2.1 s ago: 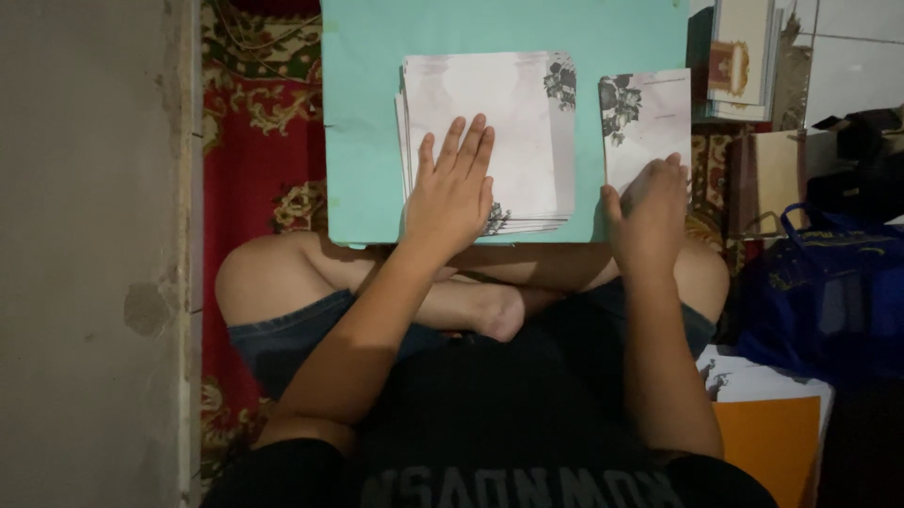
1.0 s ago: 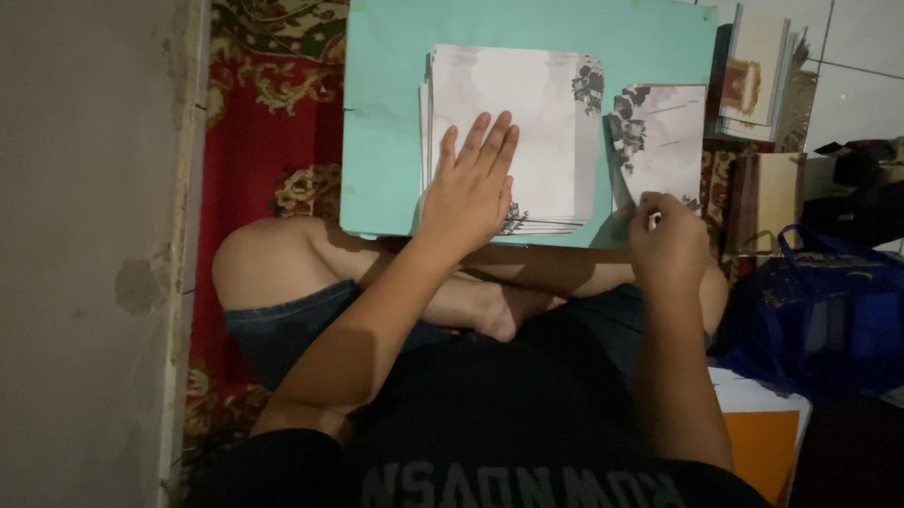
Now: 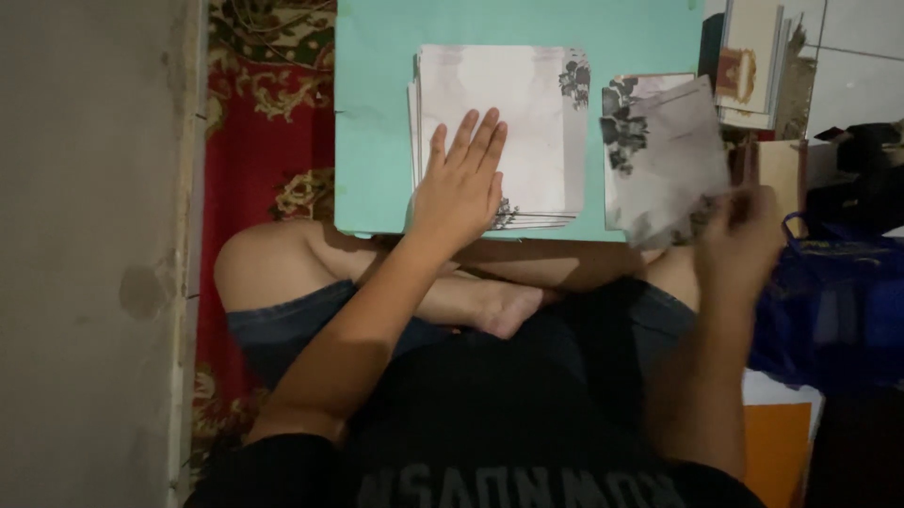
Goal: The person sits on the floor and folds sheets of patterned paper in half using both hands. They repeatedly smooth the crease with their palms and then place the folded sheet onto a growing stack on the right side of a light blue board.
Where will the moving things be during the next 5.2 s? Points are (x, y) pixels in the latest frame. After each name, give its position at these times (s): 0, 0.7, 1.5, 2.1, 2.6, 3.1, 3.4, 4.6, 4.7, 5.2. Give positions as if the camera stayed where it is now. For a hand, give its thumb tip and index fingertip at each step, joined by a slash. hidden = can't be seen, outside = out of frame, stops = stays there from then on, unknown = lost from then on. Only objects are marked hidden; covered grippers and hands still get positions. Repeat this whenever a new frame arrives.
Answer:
pale pink floral folded card: (674, 162) (649, 160) (554, 138) (506, 130) stops
left hand: (498, 174)/(503, 124) (583, 188)/(574, 202) (539, 214)/(524, 137) (484, 160)/(483, 114) (482, 152)/(473, 100) (486, 154)/(472, 100) (492, 124)/(469, 74) (512, 77)/(502, 27) (516, 89)/(508, 35) (507, 153)/(510, 103)
right hand: (725, 202)/(730, 196) (709, 202)/(710, 210) (553, 199)/(549, 180) (569, 158)/(592, 122) (501, 120)/(500, 69) (495, 100)/(499, 51) (526, 136)/(534, 88) (524, 145)/(533, 92) (523, 144)/(534, 91) (529, 158)/(530, 115)

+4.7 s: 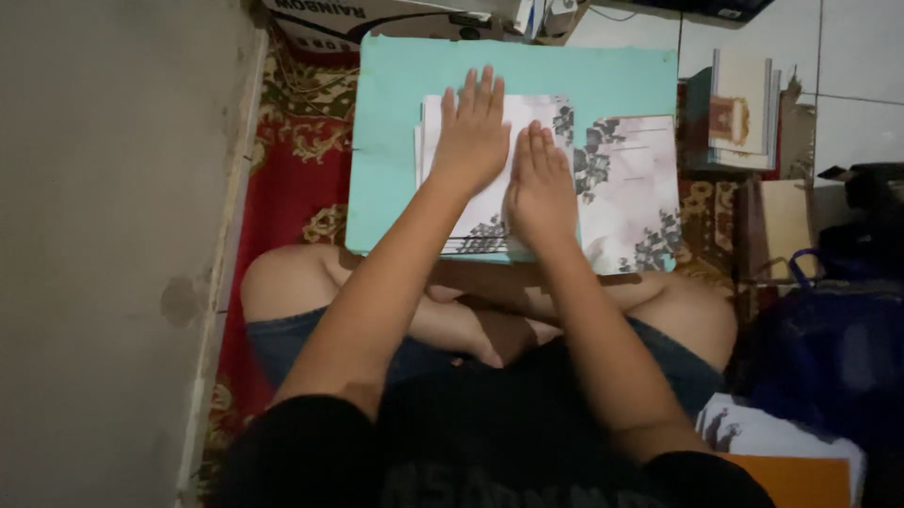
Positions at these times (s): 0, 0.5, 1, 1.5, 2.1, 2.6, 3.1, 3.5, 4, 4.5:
pale pink floral folded card: (630, 193) (630, 193) (627, 192) (639, 178) (546, 150) (493, 166) (491, 161) (488, 174) (491, 165) (491, 165)
left hand: (506, 132)/(499, 89) (498, 186)/(500, 144) (494, 188)/(493, 143) (564, 244)/(564, 191) (472, 188)/(438, 154) (462, 191)/(440, 149) (473, 190)/(472, 147) (480, 181)/(470, 140) (487, 190)/(494, 149) (477, 157)/(478, 113)
right hand: (515, 180)/(523, 134) (521, 193)/(521, 155) (585, 279)/(594, 239) (650, 252)/(656, 257) (619, 228)/(615, 235) (565, 220)/(570, 235) (487, 194)/(484, 154) (500, 173)/(503, 133) (501, 173)/(505, 133) (484, 189)/(486, 148)

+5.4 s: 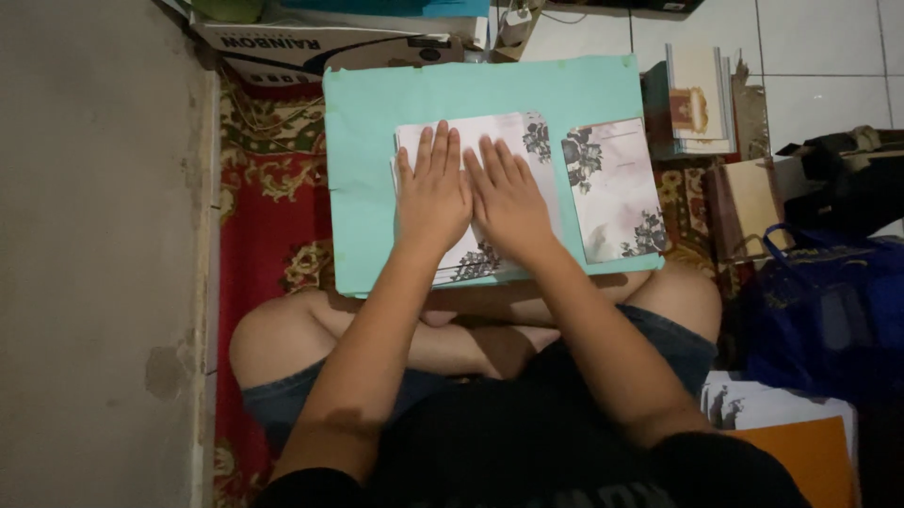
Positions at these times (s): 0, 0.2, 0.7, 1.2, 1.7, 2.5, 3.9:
left hand: (463, 177)/(455, 135) (464, 176)/(454, 133) (462, 175)/(453, 131) (463, 176)/(455, 134) (463, 175)/(456, 134) (478, 182)/(475, 140) (477, 163)/(467, 121)
right hand: (470, 192)/(465, 154) (477, 227)/(472, 184) (473, 207)/(469, 167) (470, 179)/(464, 140) (475, 185)/(469, 147) (486, 181)/(492, 138) (490, 209)/(496, 166)

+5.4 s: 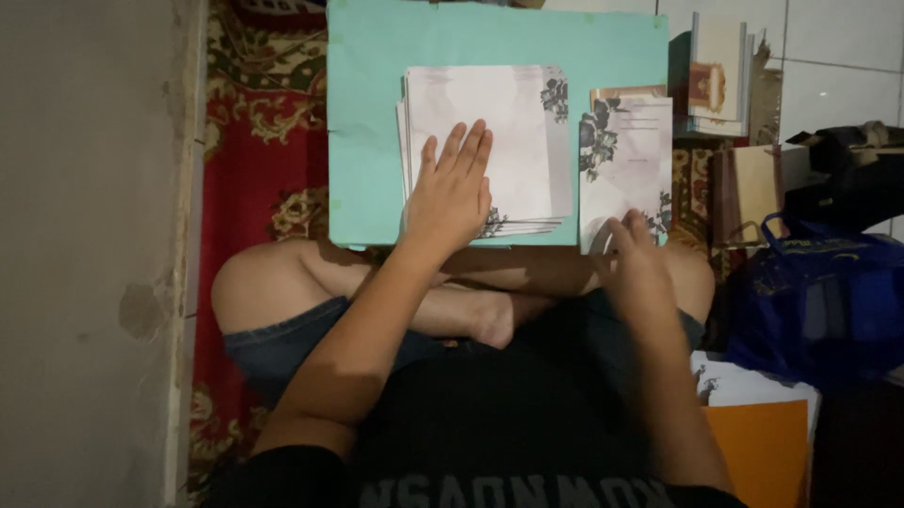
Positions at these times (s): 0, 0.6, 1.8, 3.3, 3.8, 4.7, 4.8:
pale pink floral folded card: (626, 175) (624, 174) (543, 203) (490, 140) (487, 145) stops
left hand: (486, 181)/(490, 136) (485, 181)/(488, 132) (505, 221)/(500, 156) (472, 164)/(439, 118) (474, 162)/(459, 116) stops
right hand: (598, 258)/(612, 221) (618, 256)/(620, 231) (564, 240)/(548, 236) (548, 163)/(575, 119) (484, 169)/(492, 123) (486, 199)/(472, 153) (486, 191)/(471, 147)

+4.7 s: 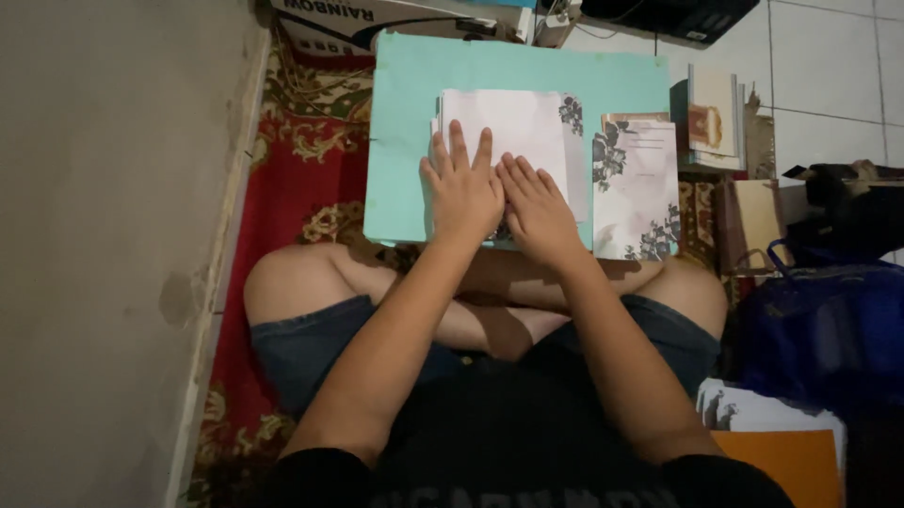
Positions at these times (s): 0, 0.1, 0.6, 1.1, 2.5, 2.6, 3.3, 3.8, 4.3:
left hand: (493, 170)/(489, 132) (494, 172)/(489, 132) (492, 171)/(486, 131) (508, 148)/(502, 113) (495, 161)/(488, 122) (494, 161)/(489, 123) (498, 160)/(489, 118) (514, 117)/(496, 80) (514, 158)/(509, 115)
right hand: (507, 205)/(496, 164) (508, 198)/(495, 158) (509, 187)/(508, 148) (526, 149)/(535, 111) (509, 192)/(506, 154) (507, 191)/(505, 151) (511, 183)/(508, 144) (533, 165)/(539, 125) (529, 170)/(537, 129)

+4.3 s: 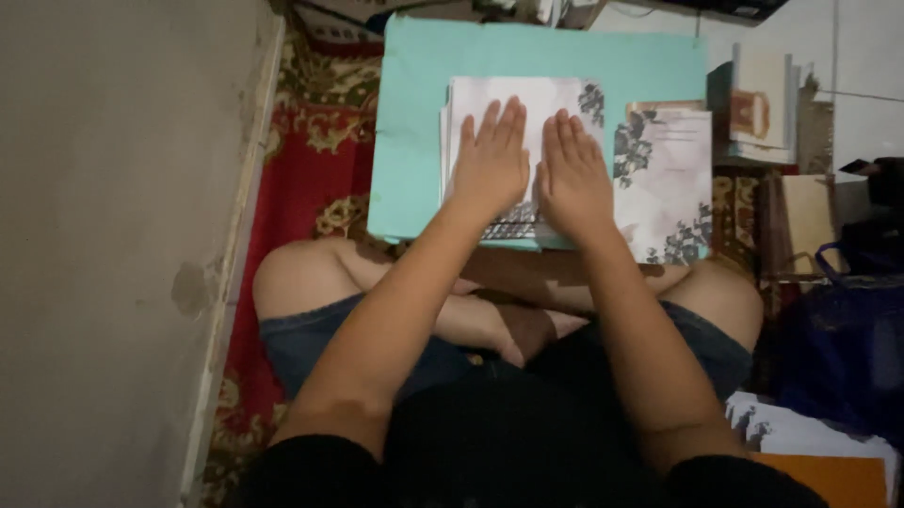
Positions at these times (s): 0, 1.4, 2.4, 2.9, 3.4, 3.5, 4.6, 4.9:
pale pink floral folded card: (664, 186) (662, 181) (690, 203) (594, 224) (599, 221) (584, 211) (523, 151) (523, 150)
left hand: (525, 152)/(520, 106) (522, 177)/(530, 135) (526, 187)/(533, 151) (548, 234)/(544, 188) (565, 224)/(577, 220) (573, 222)/(574, 226) (509, 165)/(477, 124) (504, 168)/(482, 124)
right hand: (541, 165)/(550, 121) (613, 238)/(641, 213) (725, 262)/(715, 268) (616, 273)/(613, 262) (580, 243)/(585, 229) (567, 234)/(575, 220) (576, 166)/(612, 134) (520, 189)/(505, 153)

